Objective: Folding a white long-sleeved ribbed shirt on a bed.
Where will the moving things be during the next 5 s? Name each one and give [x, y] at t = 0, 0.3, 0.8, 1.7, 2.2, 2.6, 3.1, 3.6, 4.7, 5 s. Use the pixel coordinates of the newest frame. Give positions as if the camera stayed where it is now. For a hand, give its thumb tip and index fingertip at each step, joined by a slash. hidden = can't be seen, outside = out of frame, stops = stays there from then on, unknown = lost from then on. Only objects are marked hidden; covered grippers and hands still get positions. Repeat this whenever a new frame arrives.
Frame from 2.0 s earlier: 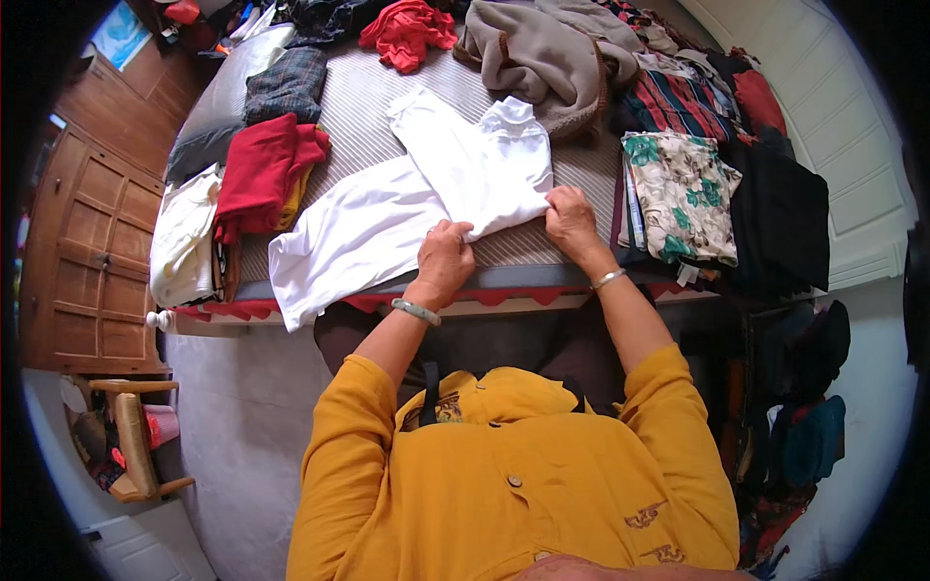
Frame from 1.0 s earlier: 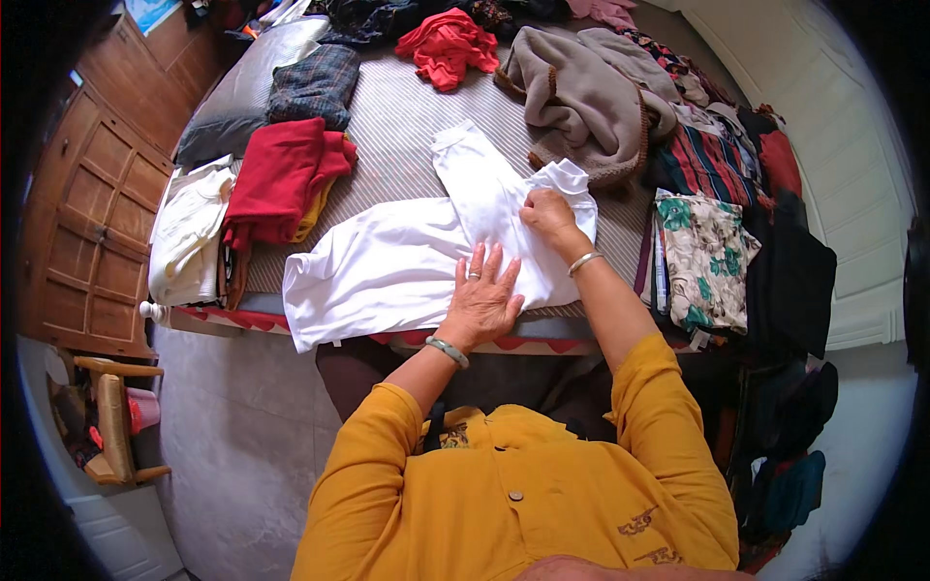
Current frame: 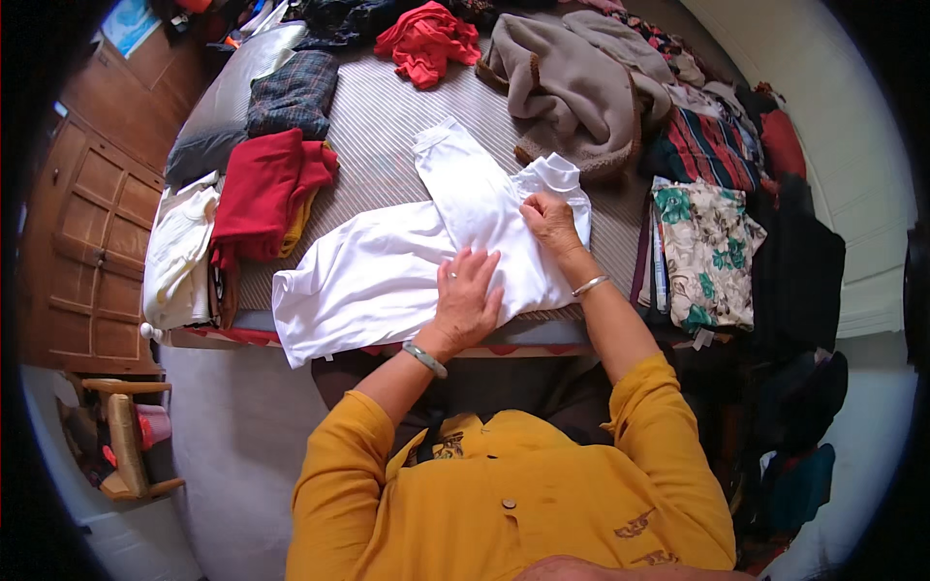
white long-sleeved shirt: [440, 250] [464, 254] [475, 252] [460, 247] [462, 243] [470, 256] [465, 252] [463, 251] [423, 265] [420, 271]
left hand: [498, 290]/[499, 252] [470, 186]/[479, 169] [460, 161]/[463, 158] [445, 160]/[440, 167] [436, 134]/[439, 130] [452, 243]/[482, 212] [467, 252]/[504, 234] [453, 259]/[485, 242] [304, 285]/[293, 287] [290, 279]/[307, 276]
right hand: [523, 205]/[526, 206] [537, 261]/[544, 253] [542, 266]/[549, 266] [535, 267]/[535, 254] [508, 288]/[498, 261] [565, 241]/[571, 221] [529, 285]/[524, 240] [528, 274]/[522, 245] [533, 258]/[526, 229] [537, 257]/[530, 230]

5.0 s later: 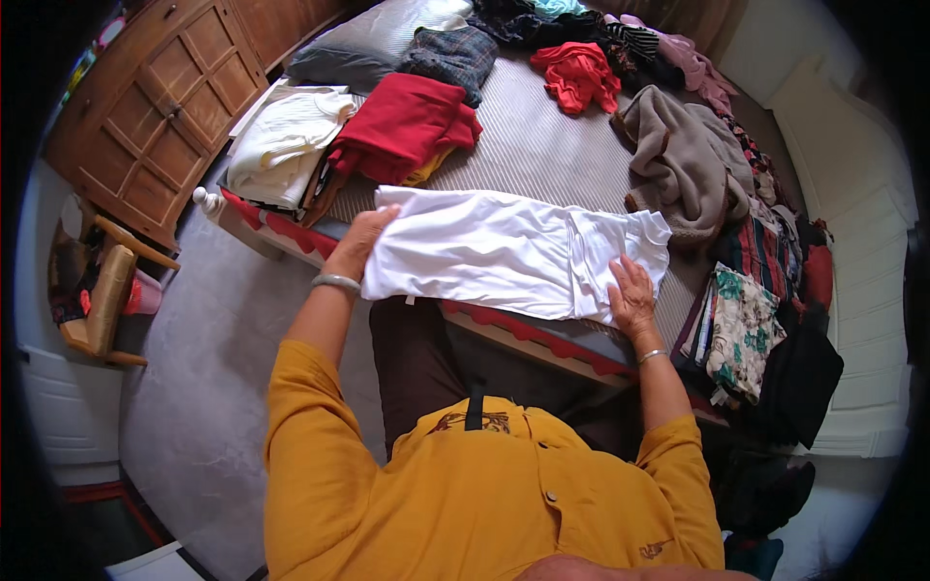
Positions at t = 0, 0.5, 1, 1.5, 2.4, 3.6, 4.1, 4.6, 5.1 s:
white long-sleeved shirt: [520, 256] [519, 258] [527, 277] [533, 278] [519, 276] [572, 275] [571, 278] [569, 275] [576, 279]
left hand: [401, 208]/[413, 214] [380, 251]/[382, 251] [396, 282]/[404, 277] [407, 262]/[415, 260] [381, 212]/[373, 211] [558, 297]/[559, 275] [493, 287]/[480, 257] [487, 262]/[487, 231] [508, 238]/[508, 213]
right hand: [612, 287]/[616, 262] [637, 278]/[658, 262] [666, 288]/[671, 267] [478, 278]/[481, 249] [567, 257]/[576, 231] [585, 278]/[566, 271] [566, 286]/[562, 266] [564, 289]/[562, 271] [575, 302]/[578, 279]

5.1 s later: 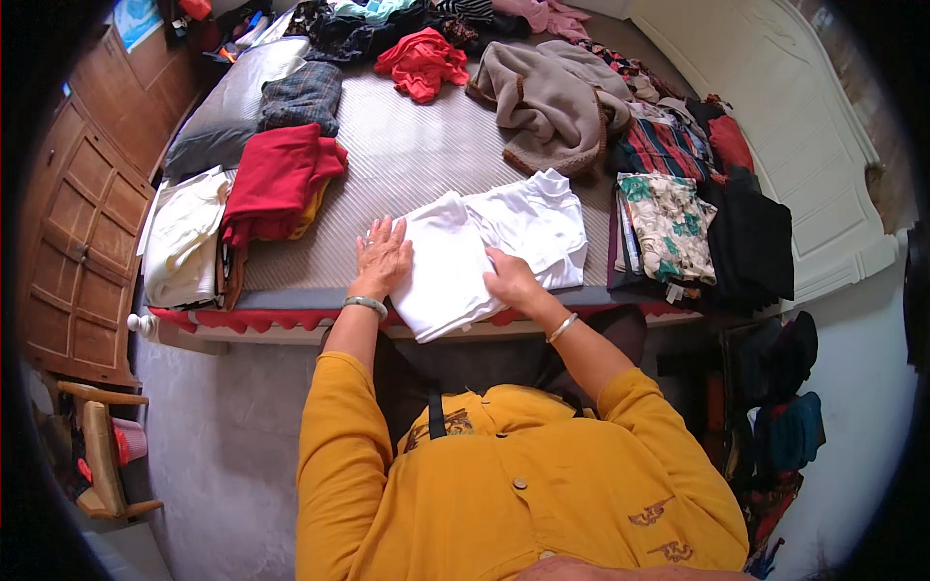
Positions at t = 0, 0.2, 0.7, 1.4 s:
white long-sleeved shirt: [487, 250] [481, 247] [491, 238] [533, 231]
left hand: [409, 242]/[401, 219] [401, 260]/[386, 232] [409, 247]/[408, 232] [523, 236]/[526, 208]
right hand: [494, 271]/[488, 250] [457, 265]/[456, 233] [431, 290]/[428, 252] [574, 238]/[579, 229]

